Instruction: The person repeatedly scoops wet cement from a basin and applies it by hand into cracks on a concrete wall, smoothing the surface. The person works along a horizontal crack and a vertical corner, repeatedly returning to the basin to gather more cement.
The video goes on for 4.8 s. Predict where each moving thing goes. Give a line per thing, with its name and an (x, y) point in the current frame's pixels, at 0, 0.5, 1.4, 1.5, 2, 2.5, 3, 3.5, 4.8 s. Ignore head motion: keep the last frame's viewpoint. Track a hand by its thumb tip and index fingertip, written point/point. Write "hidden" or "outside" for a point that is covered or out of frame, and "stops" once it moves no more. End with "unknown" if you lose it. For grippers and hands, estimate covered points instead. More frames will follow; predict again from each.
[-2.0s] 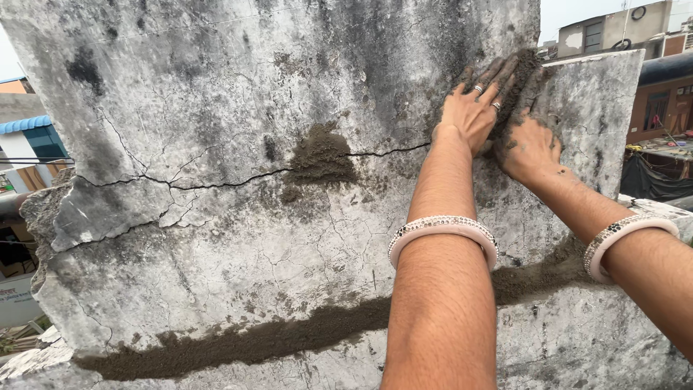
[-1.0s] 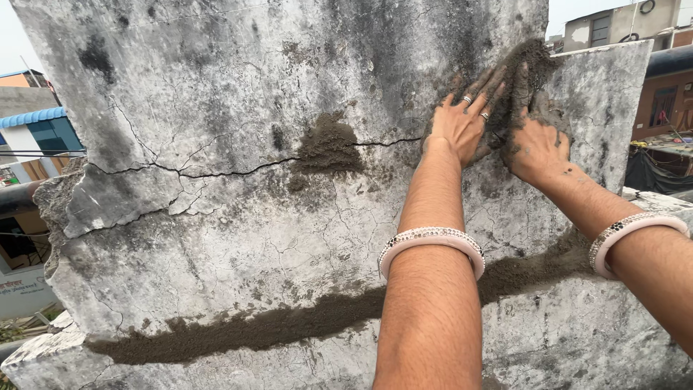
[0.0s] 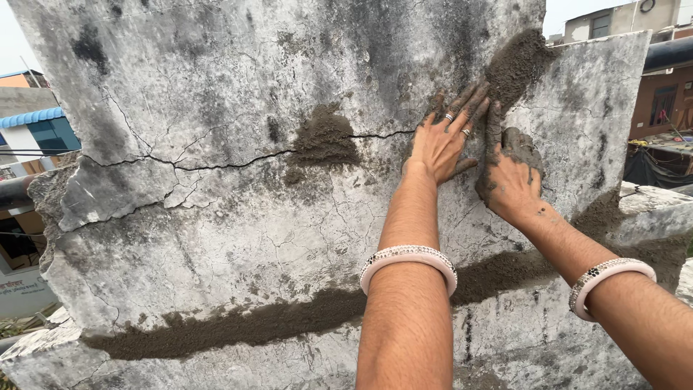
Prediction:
left hand: (469, 157)/(466, 126) (466, 138)/(481, 116) (459, 140)/(465, 117) (466, 146)/(469, 113) (470, 143)/(485, 112) (470, 163)/(483, 133) (422, 282)/(430, 259) outside/(425, 377) outside
right hand: (486, 183)/(495, 145) (487, 176)/(493, 151) (493, 181)/(495, 151) (494, 179)/(494, 150) (485, 174)/(492, 148) (484, 186)/(489, 164) (473, 284)/(469, 268) (461, 383)/(455, 378) outside

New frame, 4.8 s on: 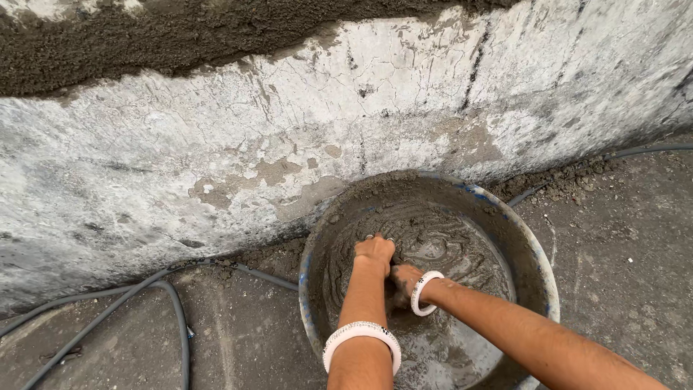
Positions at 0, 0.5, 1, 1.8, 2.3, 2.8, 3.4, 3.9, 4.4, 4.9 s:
handful of wet cement: hidden hidden hidden (415, 229) (437, 223) (468, 202) (572, 46) outside outside outside
left hand: (382, 271)/(384, 255) (373, 278)/(377, 260) (373, 283)/(375, 270) (390, 241)/(392, 226) (415, 239)/(415, 224) (440, 219)/(441, 201) (471, 83)/(485, 78) outside outside outside
right hand: (393, 303)/(393, 283) (407, 301)/(396, 261) (381, 301)/(384, 287) (414, 240)/(421, 226) (441, 223)/(447, 213) (467, 190)/(470, 185) outside/(588, 19) outside outside outside

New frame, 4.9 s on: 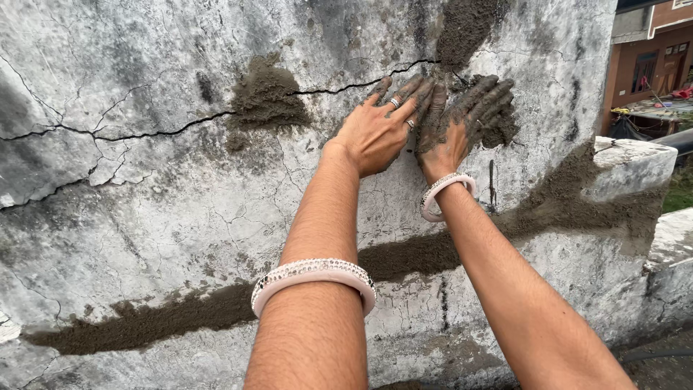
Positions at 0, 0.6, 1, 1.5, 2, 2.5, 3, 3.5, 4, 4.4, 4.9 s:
handful of wet cement: (493, 117) (479, 105) (493, 117) (478, 102) (492, 111) (492, 117) (496, 120) (470, 100) (478, 103) (485, 105) (485, 105)
left hand: (393, 134)/(396, 123) (400, 144)/(431, 114) (384, 137)/(402, 117) (397, 140)/(427, 110) (384, 139)/(401, 119) (380, 129)/(412, 104) (392, 131)/(420, 108) (405, 135)/(442, 105) (386, 125)/(420, 100) (394, 148)/(425, 123) (448, 210)/(488, 176)
right hand: (416, 120)/(436, 107) (438, 162)/(469, 139) (425, 135)/(449, 110) (440, 151)/(474, 132) (435, 131)/(458, 98) (426, 132)/(440, 102) (442, 146)/(442, 106) (444, 123)/(455, 95) (460, 110)/(447, 72) (557, 106)/(546, 98) (495, 178)/(487, 182)

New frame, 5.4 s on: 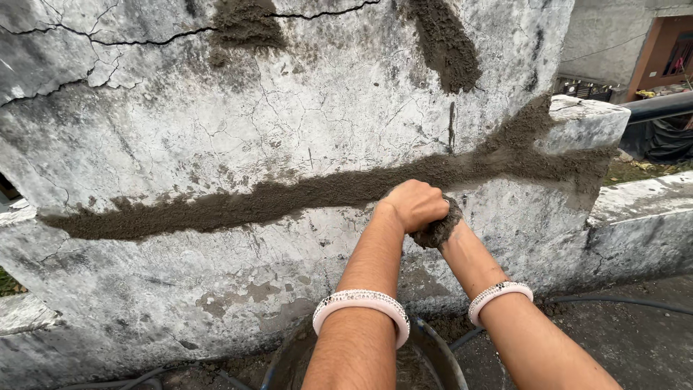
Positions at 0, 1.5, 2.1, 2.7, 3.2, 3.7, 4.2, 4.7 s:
left hand: (427, 215)/(422, 216) (387, 179)/(381, 176) (406, 176)/(402, 168) (390, 158)/(388, 153) (407, 97)/(415, 90) (391, 79)/(394, 69) (394, 78)/(392, 71) (380, 74)/(384, 67)
right hand: (419, 192)/(412, 193) (464, 212)/(471, 216) (434, 188)/(441, 214) (456, 151)/(460, 156) outside (443, 12)/(462, 2) outside outside

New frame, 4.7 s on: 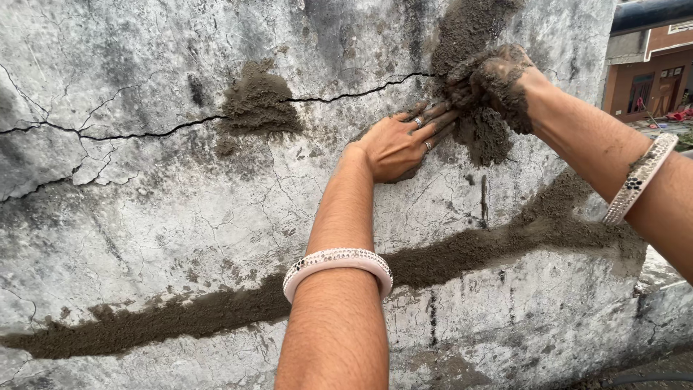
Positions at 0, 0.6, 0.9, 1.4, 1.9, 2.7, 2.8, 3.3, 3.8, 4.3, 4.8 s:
left hand: (410, 153)/(412, 144) (396, 160)/(396, 150) (410, 146)/(441, 123) (418, 135)/(433, 108) (410, 130)/(444, 95) (407, 127)/(432, 93) (416, 133)/(443, 97) (422, 158)/(428, 138) (408, 150)/(413, 132) (415, 169)/(431, 126) (406, 170)/(406, 150)
right hand: (490, 65)/(481, 65) (480, 186)/(461, 166) (478, 191)/(465, 162) (456, 190)/(440, 163) (474, 197)/(461, 164) (435, 170)/(429, 136) (444, 178)/(434, 144) (462, 212)/(462, 175) (451, 183)/(438, 145) (452, 189)/(452, 153) (450, 190)/(441, 160)

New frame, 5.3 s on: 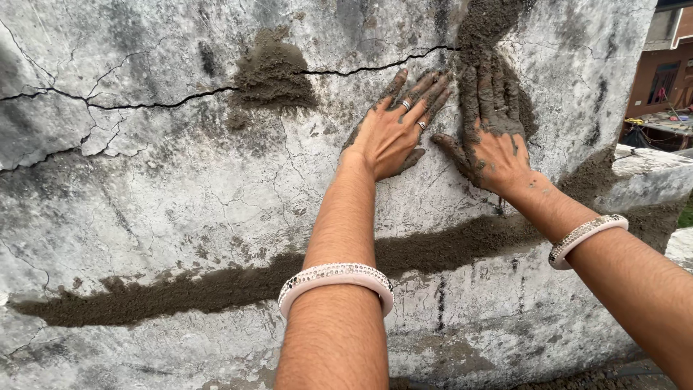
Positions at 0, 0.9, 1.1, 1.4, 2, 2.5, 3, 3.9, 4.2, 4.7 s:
left hand: (405, 141)/(404, 132) (431, 151)/(430, 141) (446, 148)/(454, 130) (463, 148)/(462, 135) (466, 154)/(482, 132) (468, 124)/(513, 97) (475, 112)/(510, 89) (458, 124)/(469, 111) (453, 125)/(461, 112) (426, 129)/(459, 95)
right hand: (483, 170)/(462, 142) (557, 84)/(543, 79) (558, 87)/(553, 81) (589, 104)/(577, 91) (492, 178)/(493, 161) (502, 171)/(504, 140) (518, 163)/(505, 133) (521, 154)/(495, 125) (515, 165)/(497, 134) (469, 167)/(457, 139)

